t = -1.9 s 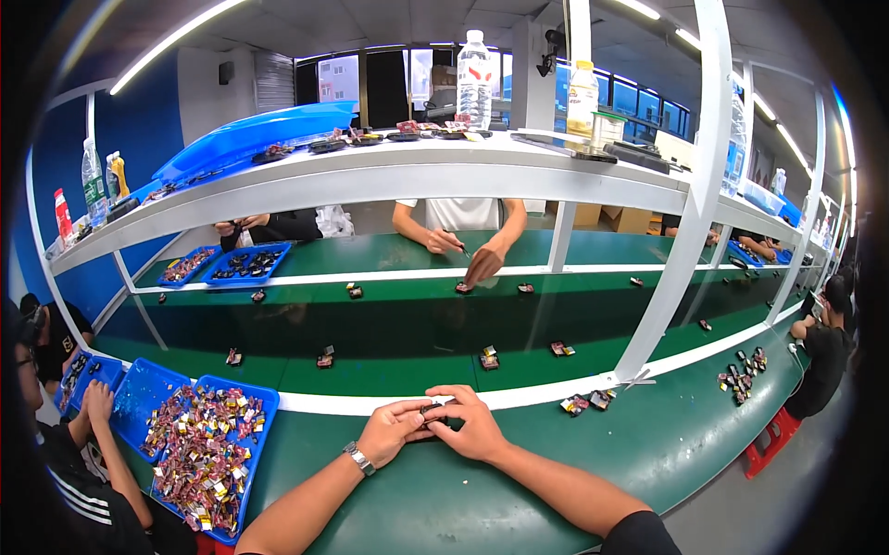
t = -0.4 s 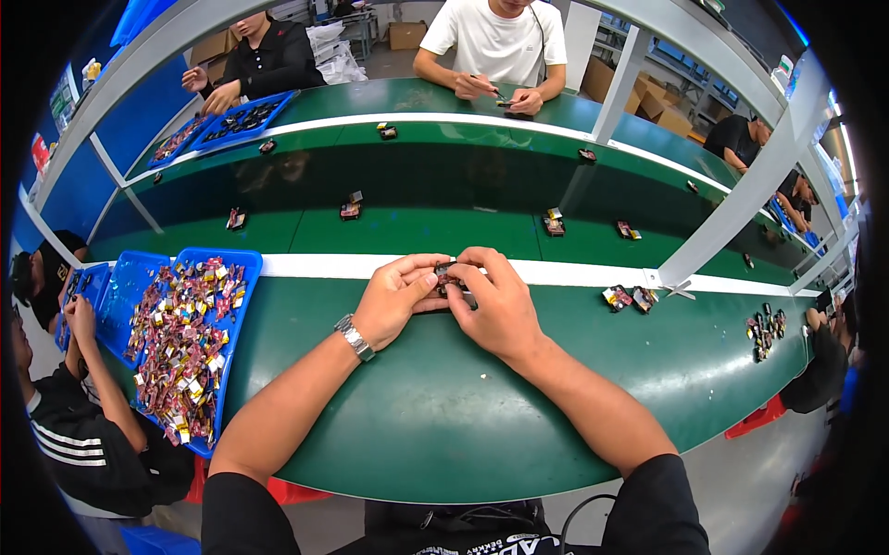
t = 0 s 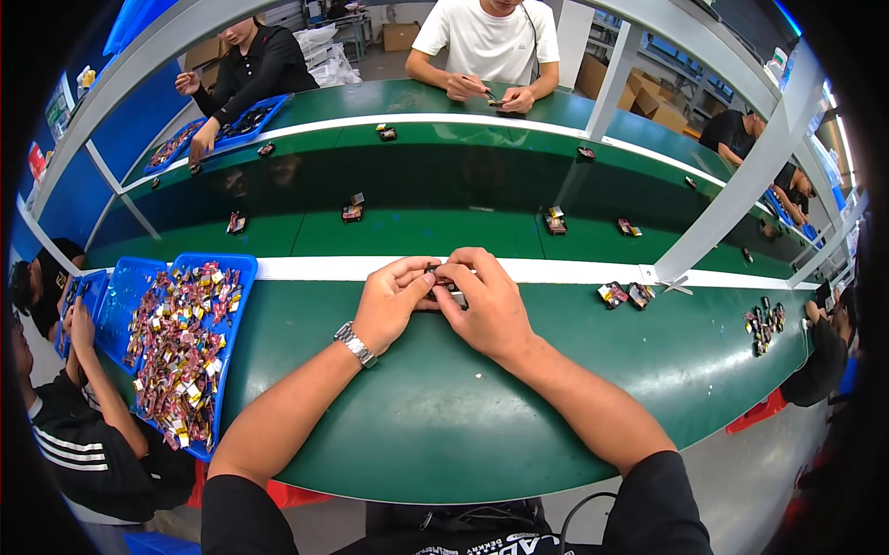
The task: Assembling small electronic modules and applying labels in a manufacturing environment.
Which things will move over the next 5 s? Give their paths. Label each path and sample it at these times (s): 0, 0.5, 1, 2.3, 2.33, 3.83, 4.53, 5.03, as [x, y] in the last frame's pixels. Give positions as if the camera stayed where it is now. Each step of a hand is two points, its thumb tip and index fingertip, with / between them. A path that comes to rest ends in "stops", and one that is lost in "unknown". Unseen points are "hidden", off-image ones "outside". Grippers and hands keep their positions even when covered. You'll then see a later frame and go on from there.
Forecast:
small black electronic module with battery: [436, 277] [439, 283] [448, 284] hidden hidden [592, 222] stops
small black electronic module with battery: [554, 222] [554, 222] [554, 222] [554, 222] [554, 222] [357, 266] [445, 286] [446, 288]
left hand: [433, 276]/[442, 263] [435, 278]/[446, 268] [434, 278]/[443, 270] [406, 270]/[417, 259] [394, 269]/[408, 258] [354, 251]/[371, 237] [437, 286]/[447, 255] [437, 292]/[448, 265]
right hand: [444, 286]/[448, 277] [448, 288]/[451, 279] [446, 287]/[452, 279] [420, 293]/[425, 284] [409, 294]/[416, 285] [384, 289]/[379, 248] [453, 292]/[458, 271] [456, 291]/[457, 285]

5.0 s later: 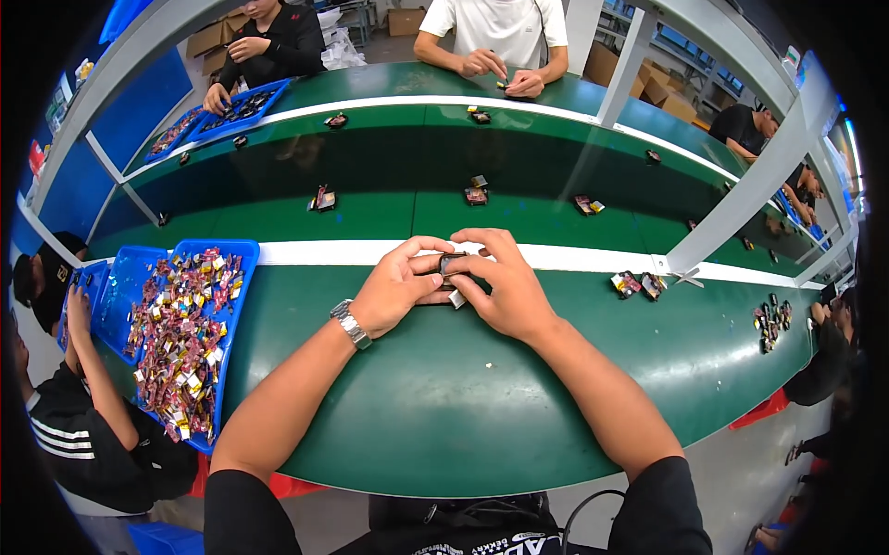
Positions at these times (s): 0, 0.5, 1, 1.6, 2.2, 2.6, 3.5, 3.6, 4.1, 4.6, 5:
small black electronic module with battery: [450, 273] [480, 268] [465, 267] [475, 269] [488, 260] [482, 261] [485, 266] [481, 256] [514, 194] [581, 209] [581, 209]
small black electronic module with battery: [476, 193] [476, 193] [476, 193] [476, 193] [476, 193] [476, 193] [476, 193] [476, 193] [476, 193] [564, 198] [466, 312]
left hand: [442, 277]/[453, 249] [438, 279]/[443, 251] [439, 272]/[449, 251] [438, 270]/[444, 255] [429, 263]/[437, 248] [433, 264]/[441, 251] [437, 268]/[446, 254] [436, 262]/[444, 248] [431, 252]/[438, 227] [430, 254]/[447, 245] [444, 277]/[462, 265]
right hand: [461, 277]/[462, 270] [448, 293]/[446, 286] [455, 281]/[452, 275] [454, 286]/[449, 272] [449, 279]/[446, 267] [452, 279]/[453, 270] [456, 274]/[456, 267] [452, 272]/[453, 257] [494, 210]/[498, 197] [543, 215]/[568, 191] [465, 300]/[463, 261]

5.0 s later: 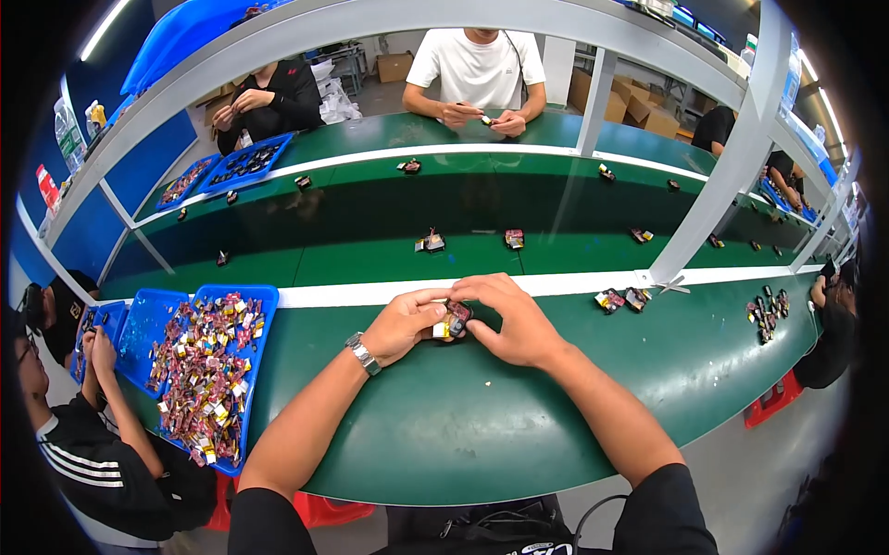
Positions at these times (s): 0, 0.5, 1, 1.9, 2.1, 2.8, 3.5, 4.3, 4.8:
small black electronic module with battery: [453, 321] [462, 309] [462, 309] [473, 308] [471, 307] [443, 310] [424, 325] [432, 328] [442, 279]
left hand: [446, 311]/[462, 300] [442, 308]/[453, 292] [443, 309]/[450, 294] [442, 314]/[449, 296] [440, 312]/[449, 297] [437, 305]/[444, 293] [467, 302]/[477, 292] [474, 302]/[483, 293] [453, 298]/[461, 287]
right hand: [465, 329]/[460, 295] [461, 315]/[463, 302] [460, 321]/[461, 314] [454, 323]/[452, 317] [453, 323]/[451, 317] [451, 322]/[445, 309] [478, 311]/[475, 301] [485, 306]/[482, 298] [457, 329]/[448, 299]

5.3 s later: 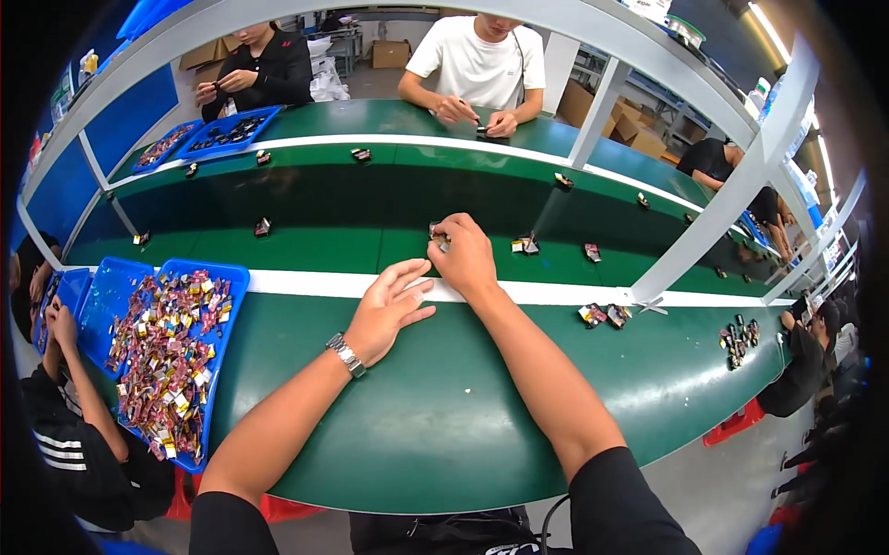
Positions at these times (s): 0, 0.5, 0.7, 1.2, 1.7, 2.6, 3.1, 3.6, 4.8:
small black electronic module with battery: [439, 236] [548, 253] stops
small black electronic module with battery: [526, 246] [532, 244] [537, 243] [445, 330] [441, 318] [438, 331] [428, 341] [431, 350] [424, 336]
left hand: [421, 292]/[420, 262] [422, 296]/[433, 286] [420, 296]/[429, 286] [423, 302]/[435, 312] [431, 320]/[442, 295] [427, 326]/[443, 306] [417, 349]/[430, 318] [419, 349]/[434, 328] [411, 338]/[422, 322]
right hand: [436, 242]/[441, 229] [520, 252]/[542, 236] [527, 247]/[543, 234] [454, 348]/[448, 294] [455, 325]/[458, 301] [450, 332]/[449, 328] [437, 345]/[437, 340] [436, 360]/[433, 353] [429, 353]/[420, 337]

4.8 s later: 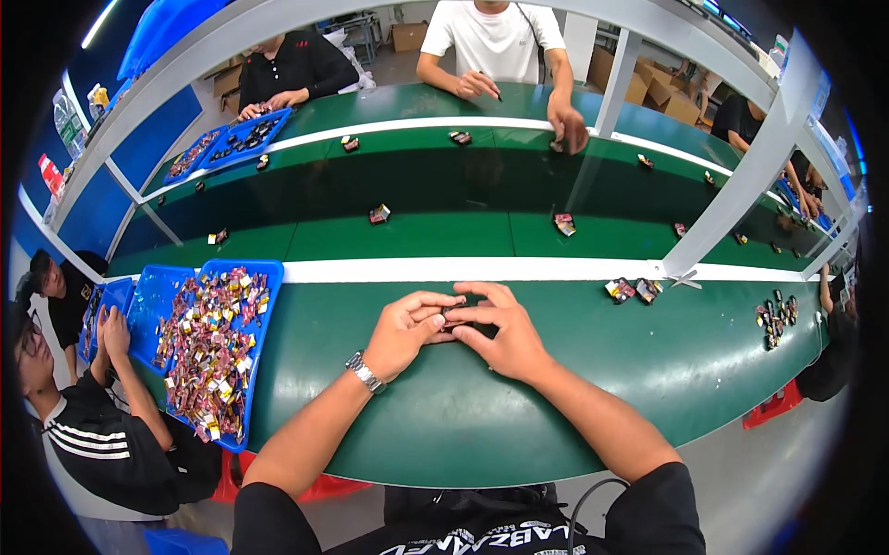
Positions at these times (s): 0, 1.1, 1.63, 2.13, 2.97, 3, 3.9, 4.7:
small black electronic module with battery: [453, 316] [455, 310] [453, 310] [449, 312] [456, 311] [455, 312] [489, 269] [558, 226]
small black electronic module with battery: [379, 214] [379, 214] [379, 214] [379, 214] [379, 214] [379, 214] [379, 214] [480, 208]
left hand: [442, 318]/[454, 301] [444, 308]/[454, 290] [447, 308]/[456, 292] [443, 309]/[450, 294] [447, 311]/[451, 293] [451, 313]/[456, 294] [441, 307]/[442, 283] [446, 313]/[455, 306]
right hand: [460, 332]/[451, 317] [467, 311]/[465, 304] [464, 317]/[461, 306] [460, 320]/[459, 309] [465, 308]/[468, 297] [468, 307]/[470, 296] [493, 262]/[496, 253] [469, 211]/[487, 199]

